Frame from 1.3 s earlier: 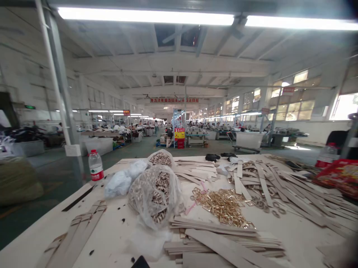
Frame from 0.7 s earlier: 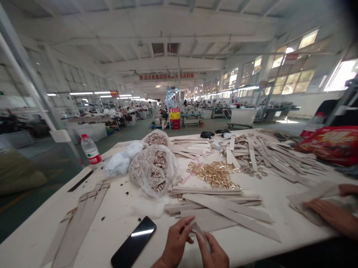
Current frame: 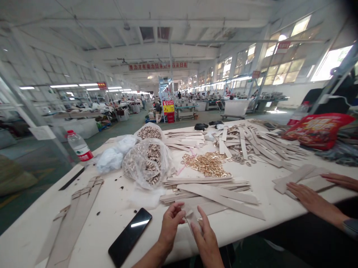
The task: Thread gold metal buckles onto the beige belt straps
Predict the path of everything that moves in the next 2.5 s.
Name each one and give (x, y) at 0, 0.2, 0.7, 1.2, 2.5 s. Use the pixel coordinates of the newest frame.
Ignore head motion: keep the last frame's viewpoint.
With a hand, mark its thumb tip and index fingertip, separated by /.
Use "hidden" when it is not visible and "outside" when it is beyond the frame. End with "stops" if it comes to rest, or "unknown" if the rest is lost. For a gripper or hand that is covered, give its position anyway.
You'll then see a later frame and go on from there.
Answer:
beige belt strap: (193, 222) (193, 218) (200, 216) hidden (213, 228)
left hand: (185, 212)/(183, 204) (190, 217)/(190, 208) (201, 216)/(201, 218) (200, 170)/(203, 170) (197, 198)/(200, 199)

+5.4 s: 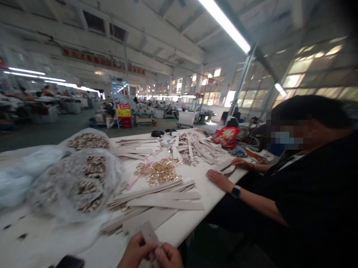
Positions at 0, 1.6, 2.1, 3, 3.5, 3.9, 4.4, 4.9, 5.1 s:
beige belt strap: (149, 237) hidden hidden outside (155, 207) (147, 208) (145, 206) stops
gold metal buckle: hidden hidden hidden (128, 266) (108, 249) (102, 255) (104, 248) (109, 254) (109, 256)
small beige keeper loop: hidden hidden hidden hidden hidden hidden (113, 208) (121, 233) (121, 234)

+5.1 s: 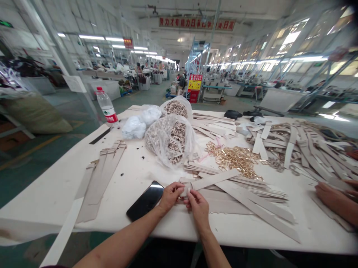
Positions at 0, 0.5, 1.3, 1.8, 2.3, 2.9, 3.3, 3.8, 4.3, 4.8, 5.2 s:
beige belt strap: (213, 179) (211, 179) (220, 185) (220, 188) (204, 203) (205, 258) outside outside outside outside outside
gold metal buckle: (181, 197) (179, 196) (183, 200) (185, 207) (186, 221) (189, 241) (190, 248) (188, 244) (186, 248) (184, 247) (187, 255)
small beige keeper loop: (190, 188) (188, 190) (191, 195) hidden hidden (203, 255) hidden hidden hidden (194, 256) (196, 259)
left hand: (183, 189)/(184, 188) (183, 189)/(183, 188) (188, 192)/(192, 192) (190, 195)/(192, 194) (201, 201)/(200, 199) (200, 246)/(201, 245) (197, 256)/(197, 254) (197, 249)/(195, 248) (198, 262)/(198, 255) outside/(193, 251) outside/(199, 257)
right hand: (189, 193)/(189, 191) (187, 192)/(189, 188) (191, 199)/(192, 207) (188, 200)/(188, 200) unknown

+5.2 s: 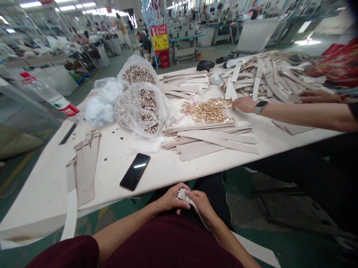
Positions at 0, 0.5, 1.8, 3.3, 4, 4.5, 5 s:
beige belt strap: (206, 225) (209, 224) (209, 226) (209, 228) (206, 223) (200, 213) (207, 223)
small beige keeper loop: (186, 194) (188, 195) (188, 198) (188, 199) (184, 202) (187, 201) (187, 201)
left hand: (191, 208)/(189, 192) (188, 202)/(189, 191) (188, 207)/(194, 193) (191, 212)/(194, 198) (183, 212)/(185, 197) (181, 200)/(183, 193) (187, 199)/(184, 195)
right hand: (187, 190)/(190, 200) (190, 192)/(193, 200) (189, 199)/(190, 202) (189, 198)/(188, 200) (186, 200)/(187, 203) (189, 201)/(189, 204) (188, 203)/(188, 204)

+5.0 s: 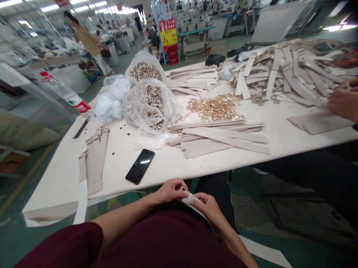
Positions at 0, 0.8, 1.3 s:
beige belt strap: (209, 222) (212, 226) (197, 208)
left hand: (189, 196)/(187, 192) (191, 211)/(195, 198) (187, 188)/(193, 188)
right hand: (190, 201)/(191, 202) (192, 199)/(194, 205) (197, 207)/(195, 206)

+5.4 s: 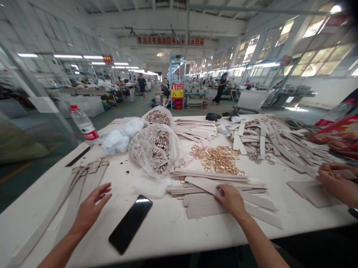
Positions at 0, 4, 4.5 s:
right hand: (216, 193)/(217, 189) (322, 144)/(310, 145) outside/(338, 163)

